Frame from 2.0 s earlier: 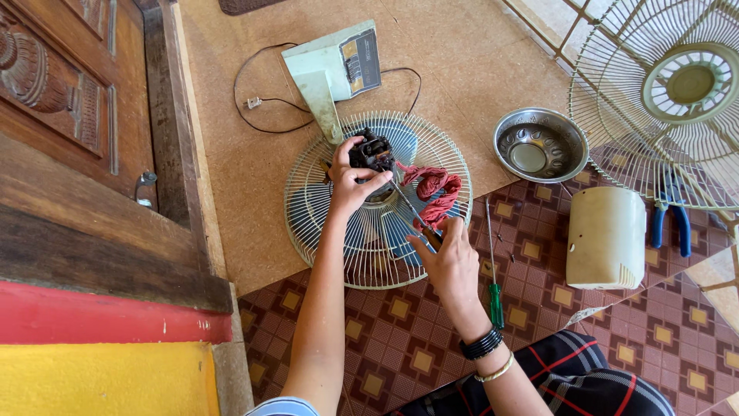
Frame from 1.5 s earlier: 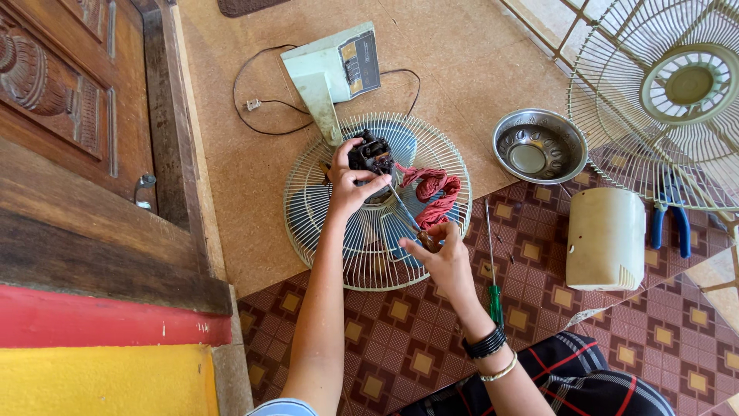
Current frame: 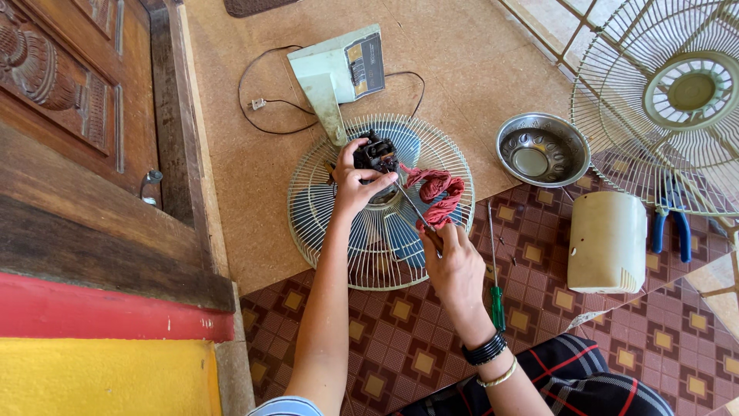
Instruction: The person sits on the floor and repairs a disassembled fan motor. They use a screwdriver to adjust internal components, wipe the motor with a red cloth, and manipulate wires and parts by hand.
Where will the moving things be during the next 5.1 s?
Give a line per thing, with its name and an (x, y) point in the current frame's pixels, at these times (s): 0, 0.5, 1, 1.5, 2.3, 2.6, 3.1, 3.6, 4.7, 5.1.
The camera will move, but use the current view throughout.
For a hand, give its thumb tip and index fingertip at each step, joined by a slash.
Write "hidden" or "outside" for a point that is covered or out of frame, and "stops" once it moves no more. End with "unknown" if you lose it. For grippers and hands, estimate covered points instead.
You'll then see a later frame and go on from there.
brown-handled screwdriver: (425, 224) (423, 223) (423, 223) (414, 233) (424, 221) (418, 226) (411, 224) (415, 224) (457, 213) (507, 204)
left hand: (394, 181)/(383, 178) (394, 180)/(383, 179) (397, 179)/(385, 177) (396, 178)/(384, 176) (396, 177)/(384, 177) (394, 177)/(382, 176) (394, 176)/(386, 175) (393, 177)/(384, 177) (386, 197)/(355, 144) (388, 199)/(355, 148)
right hand: (424, 235)/(442, 241) (424, 237)/(440, 240) (426, 235)/(442, 238) (423, 229)/(410, 242) (425, 229)/(437, 237) (417, 231)/(426, 243) (417, 228)/(408, 249) (422, 225)/(413, 248) (438, 241)/(467, 234) (511, 219)/(518, 235)

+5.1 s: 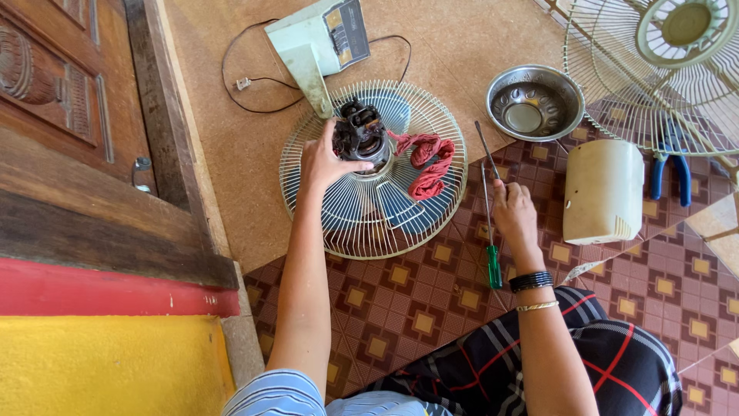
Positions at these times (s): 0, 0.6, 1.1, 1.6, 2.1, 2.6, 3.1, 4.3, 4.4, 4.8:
brown-handled screwdriver: (494, 169) (484, 188) stops
pale green table fan with exposed motor and blue blades: (364, 142) (365, 151) (371, 158) (372, 172) (371, 183) (376, 195) (372, 187) stops
small dark screw: hidden hidden hidden (478, 188) (429, 170) (404, 172) (395, 171) (395, 177) (395, 178) hidden
left hand: (370, 171)/(334, 121) (376, 179)/(334, 134) (380, 188)/(340, 142) (385, 202)/(346, 154) (384, 215)/(346, 168) (386, 223)/(353, 185) (362, 172)/(356, 176) (355, 163)/(354, 162) stops
right hand: (495, 181)/(504, 197) (479, 212)/(489, 203) (475, 230)/(481, 224) (486, 194)/(486, 186) (445, 178)/(438, 166) (417, 176)/(410, 164) (406, 176)/(400, 166) (408, 176)/(403, 170) (408, 179)/(403, 173) (409, 189)/(403, 180)

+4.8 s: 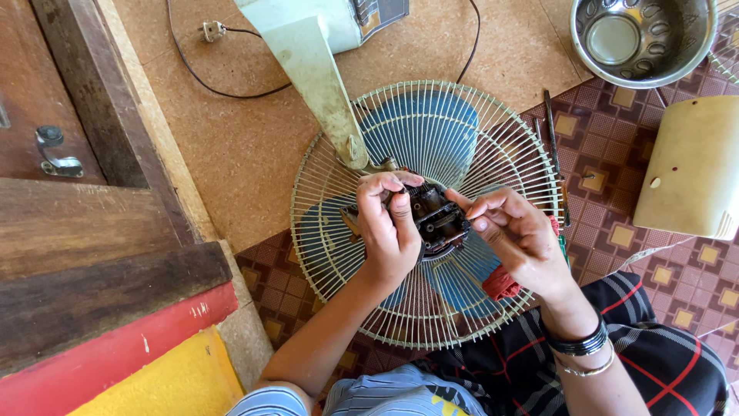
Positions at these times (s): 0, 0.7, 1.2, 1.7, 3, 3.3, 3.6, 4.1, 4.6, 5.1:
pale green table fan with exposed motor and blue blades: (427, 218) (427, 225) (429, 229) (423, 233) stops
left hand: (403, 192)/(398, 185) (398, 194)/(392, 187) (397, 197)/(394, 191) (394, 194)/(396, 189) (403, 198)/(392, 174) (403, 195)/(391, 169) (405, 193)/(394, 169) (412, 196)/(403, 187) (419, 200)/(406, 190) (517, 223)/(499, 195)
right hand: (479, 225)/(474, 216) (476, 228)/(470, 220) (478, 225)/(473, 214) (448, 229)/(440, 213) (410, 233)/(425, 213) (413, 237)/(435, 215) (431, 237)/(422, 220) (421, 242)/(433, 218) (423, 228)/(438, 203) (548, 202)/(553, 185)

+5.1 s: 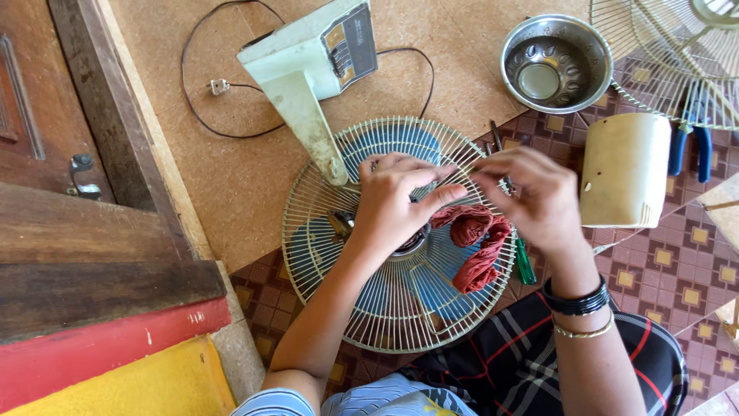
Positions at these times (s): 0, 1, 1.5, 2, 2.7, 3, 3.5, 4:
brown-handled screwdriver: (503, 162) (512, 179) (543, 178) (518, 222) (404, 176) (412, 134) (382, 128) (373, 150)
left hand: (461, 191)/(447, 174) (532, 221)/(523, 208) (439, 203)/(443, 186) (399, 203)/(401, 178) (399, 186)/(403, 178) (398, 179)/(402, 168) (393, 180)/(395, 168) (394, 187)/(396, 176)
right hand: (483, 175)/(484, 161) (513, 199)/(530, 189) (545, 192)/(560, 187) (561, 208)/(579, 188) (421, 165)/(460, 118) (405, 133)/(443, 64) (376, 131)/(423, 15) (354, 154)/(378, 62)

